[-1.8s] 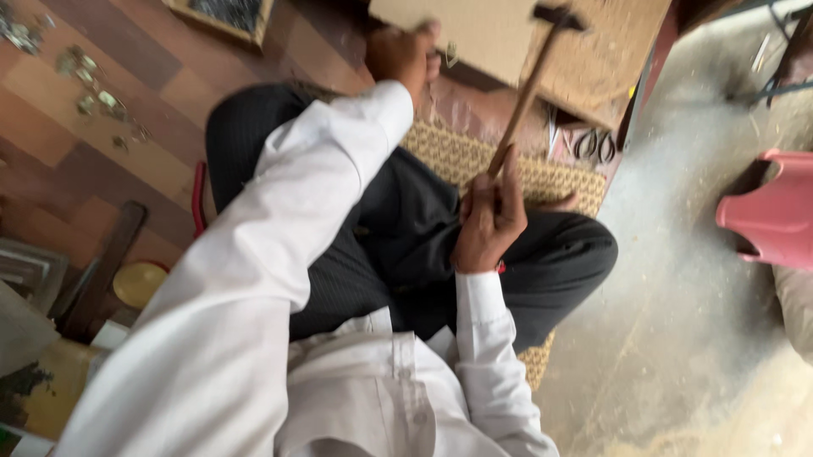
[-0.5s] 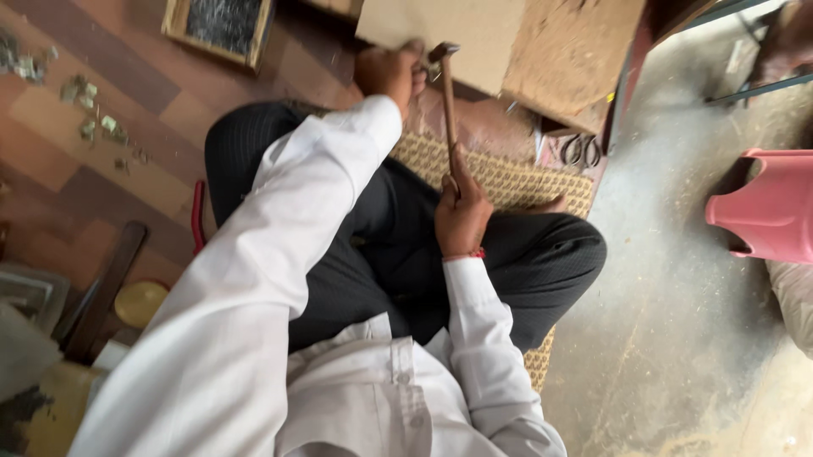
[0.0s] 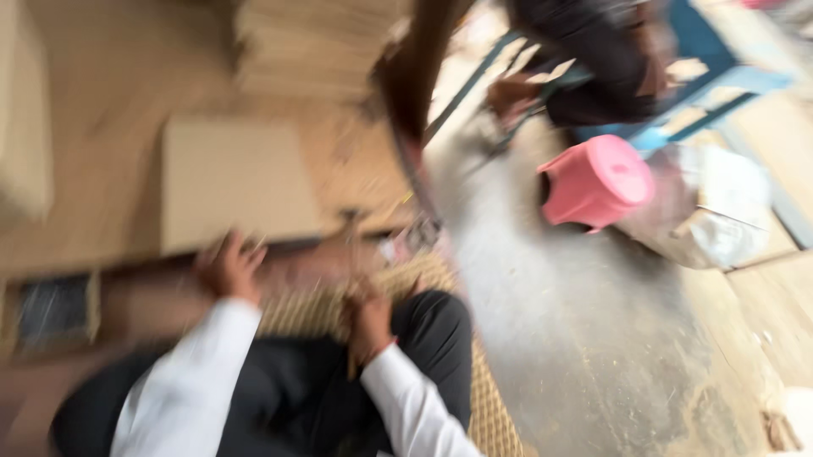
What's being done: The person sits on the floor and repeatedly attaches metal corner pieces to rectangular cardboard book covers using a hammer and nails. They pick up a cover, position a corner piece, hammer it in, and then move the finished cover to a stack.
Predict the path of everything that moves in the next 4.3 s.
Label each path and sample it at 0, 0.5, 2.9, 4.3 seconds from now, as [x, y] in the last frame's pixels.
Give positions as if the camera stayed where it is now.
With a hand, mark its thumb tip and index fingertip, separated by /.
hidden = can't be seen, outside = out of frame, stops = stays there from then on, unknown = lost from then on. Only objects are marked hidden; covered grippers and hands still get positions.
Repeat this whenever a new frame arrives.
wooden-handled hammer: [353, 277] [347, 272] [296, 273] [341, 293]
tan rectangular cardboard cover: [239, 182] [184, 130] hidden [309, 226]
left hand: [236, 230]/[239, 226] [197, 205]/[170, 195] unknown
right hand: [354, 282]/[354, 274] [342, 291]/[347, 270] [325, 303]/[320, 278] [360, 241]/[351, 231]

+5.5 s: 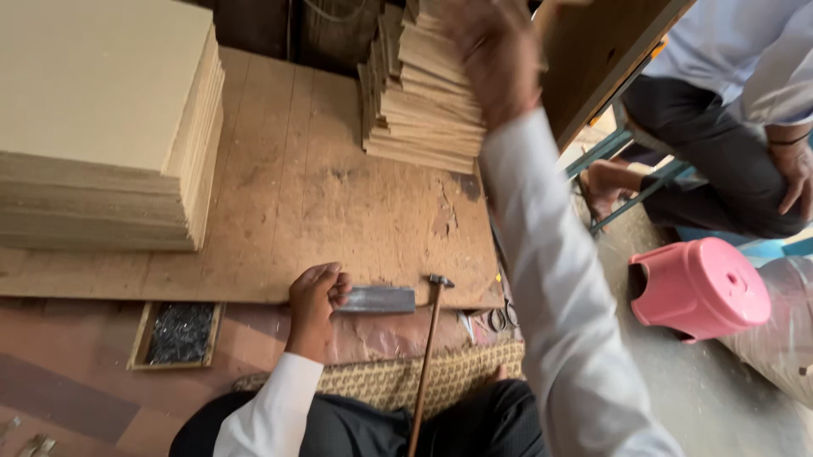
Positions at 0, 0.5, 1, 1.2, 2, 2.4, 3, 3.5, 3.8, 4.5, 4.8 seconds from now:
wooden-handled hammer: [428, 355] [428, 355] [428, 355] [455, 293] [464, 283] [465, 285] [470, 300] stops
tan rectangular cardboard cover: [89, 79] [89, 79] [89, 79] [85, 90] [63, 145] [157, 159] [399, 251] [351, 250] [397, 254] [391, 281] [359, 258]
left hand: [336, 267]/[340, 267] [322, 263]/[322, 261] [274, 257]/[262, 258] [203, 231]/[131, 223] [154, 189]/[161, 200] [174, 217]/[159, 195] [356, 288]/[344, 269] [343, 273]/[335, 258] [360, 298]/[380, 274] [333, 314]/[322, 287] [304, 295]/[294, 271]
right hand: outside [424, 360]/[445, 325] [454, 319]/[437, 319] [444, 306]/[451, 280] [462, 295]/[465, 282] [462, 280]/[467, 274] [418, 333]/[409, 329] [443, 338]/[439, 330] [438, 341]/[435, 331] [430, 340]/[434, 327] [409, 300]/[404, 287]

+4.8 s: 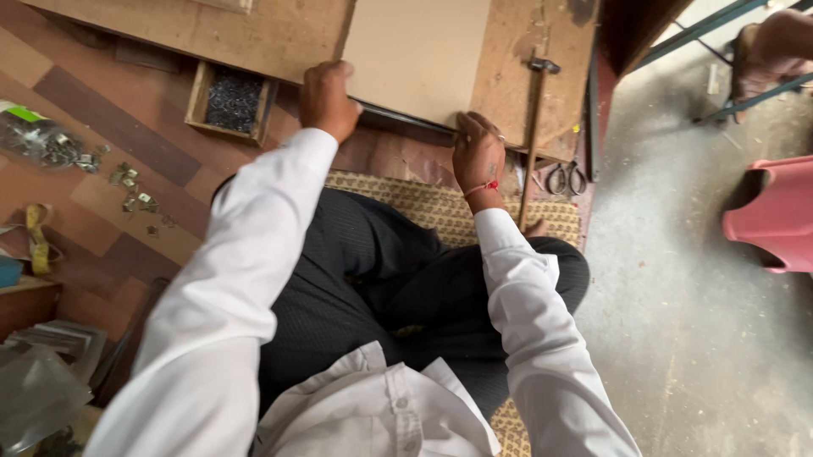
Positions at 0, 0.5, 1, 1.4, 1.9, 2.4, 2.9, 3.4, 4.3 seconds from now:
tan rectangular cardboard cover: [417, 48] [414, 82] [413, 67] [412, 53] [415, 89] stops
small metal ring hanger piece: hidden hidden hidden hidden hidden hidden [360, 157] [418, 119] [413, 114]
left hand: [356, 96]/[348, 66] [355, 100]/[355, 80] [363, 101]/[359, 82] [356, 84]/[363, 77] [149, 158]/[153, 150] [138, 189]/[133, 188] [350, 146]/[345, 143] [244, 103]/[241, 100] [231, 95]/[236, 95]
right hand: [464, 126]/[462, 110] [463, 134]/[469, 121] [458, 129]/[469, 115] [462, 133]/[470, 110] [415, 183]/[417, 170] [407, 189]/[413, 175] [371, 168]/[369, 160] [426, 128]/[419, 125] [415, 119]/[414, 127]

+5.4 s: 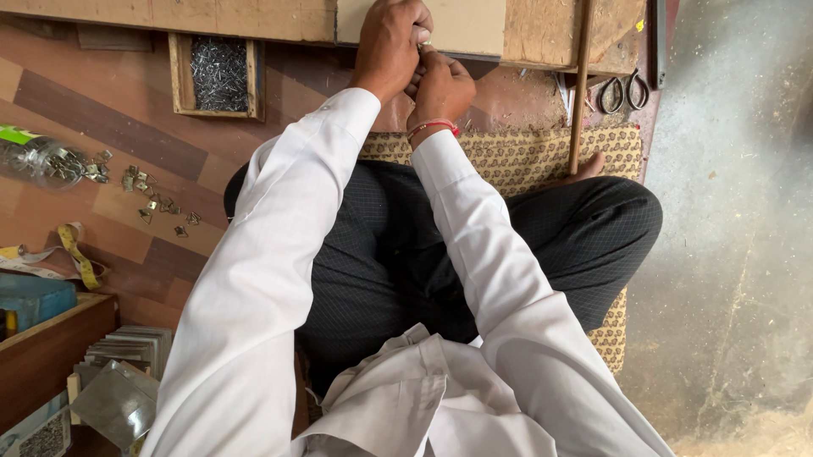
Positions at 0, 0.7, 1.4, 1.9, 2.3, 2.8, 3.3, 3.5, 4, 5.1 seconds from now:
wooden-handled hammer: [582, 74] [582, 74] [582, 74] [558, 62] [467, 113] [469, 104] [490, 94] [464, 107] [485, 81] [524, 129]
left hand: [416, 30]/[418, 31] [418, 31]/[420, 33] [422, 31]/[427, 34] [424, 27]/[428, 29] [427, 28]/[429, 29] [429, 26]/[427, 28] [430, 29]/[429, 32] [429, 27]/[428, 30] [424, 23]/[432, 30] [226, 47]/[220, 51]
right hand: [432, 44]/[427, 53] [433, 45]/[427, 52] [434, 70]/[431, 58] [552, 77]/[545, 73] [484, 180]/[497, 146] [492, 175]/[497, 142] [502, 170]/[519, 138] [488, 169]/[499, 139] [505, 168]/[518, 140] [518, 150]/[525, 120]

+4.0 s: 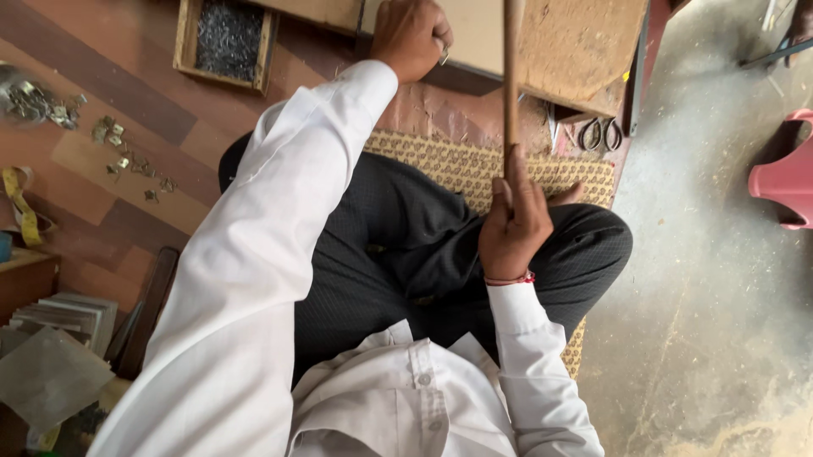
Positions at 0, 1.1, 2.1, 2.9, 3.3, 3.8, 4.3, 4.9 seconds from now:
wooden-handled hammer: [511, 91] [519, 146] [505, 149] [501, 147] [508, 149] [509, 152] [511, 147] [479, 122]
left hand: [438, 37]/[445, 44] [234, 18]/[228, 20] [245, 38]/[244, 46] outside [407, 29]/[411, 27] [417, 39]/[421, 42] [425, 47]/[425, 48] [433, 46]/[432, 49]
right hand: [501, 182]/[519, 156] [509, 170]/[517, 144] [484, 161]/[498, 138] [484, 164]/[486, 154] [491, 168]/[497, 148] [490, 171]/[492, 153] [491, 178]/[502, 156] [477, 192]/[489, 160]

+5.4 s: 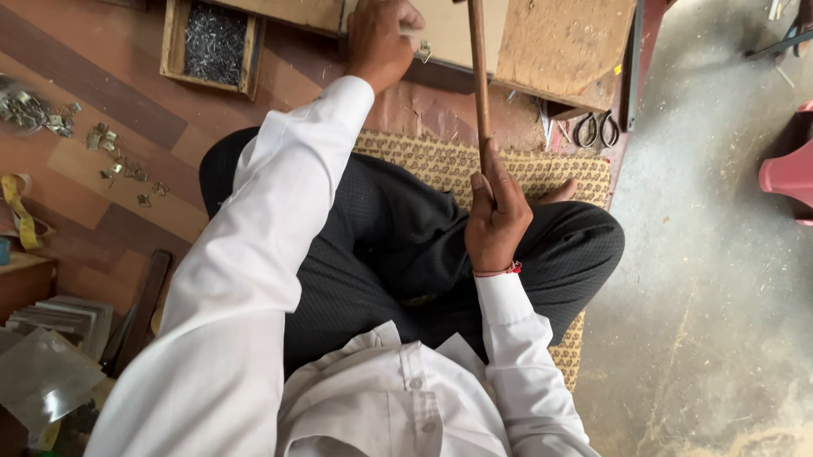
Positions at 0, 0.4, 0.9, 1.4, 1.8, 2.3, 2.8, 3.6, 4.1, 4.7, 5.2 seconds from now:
wooden-handled hammer: [481, 96] [484, 91] [478, 135] [464, 131] [463, 122] [483, 111] [455, 124] [463, 110] [497, 144] [481, 144] [481, 144]
tan rectangular cardboard cover: [438, 23] [438, 23] outside outside [427, 21] [415, 36] [412, 28] [402, 36] [408, 34] [409, 22] outside
small metal ring hanger piece: [424, 51] [424, 51] [422, 54] [421, 58] [419, 61] [419, 62] [421, 62] [420, 61] [422, 62] [382, 54] [402, 64]
left hand: [413, 39]/[417, 28] [399, 28]/[409, 15] [430, 45]/[419, 27] [411, 59]/[408, 57] [400, 32]/[399, 44] [400, 34]/[401, 48] [401, 37]/[400, 52] [402, 35]/[403, 50] [418, 49]/[421, 61] [395, 57]/[382, 56] [381, 49]/[391, 61]
right hand: [479, 178]/[498, 148] [476, 183]/[485, 152] [470, 188]/[470, 176] [459, 187]/[470, 152] [460, 189]/[471, 155] [475, 193]/[484, 162] [468, 190]/[475, 157] [463, 181]/[479, 149] [494, 169]/[502, 144] [667, 97]/[685, 84] [590, 96]/[608, 77]

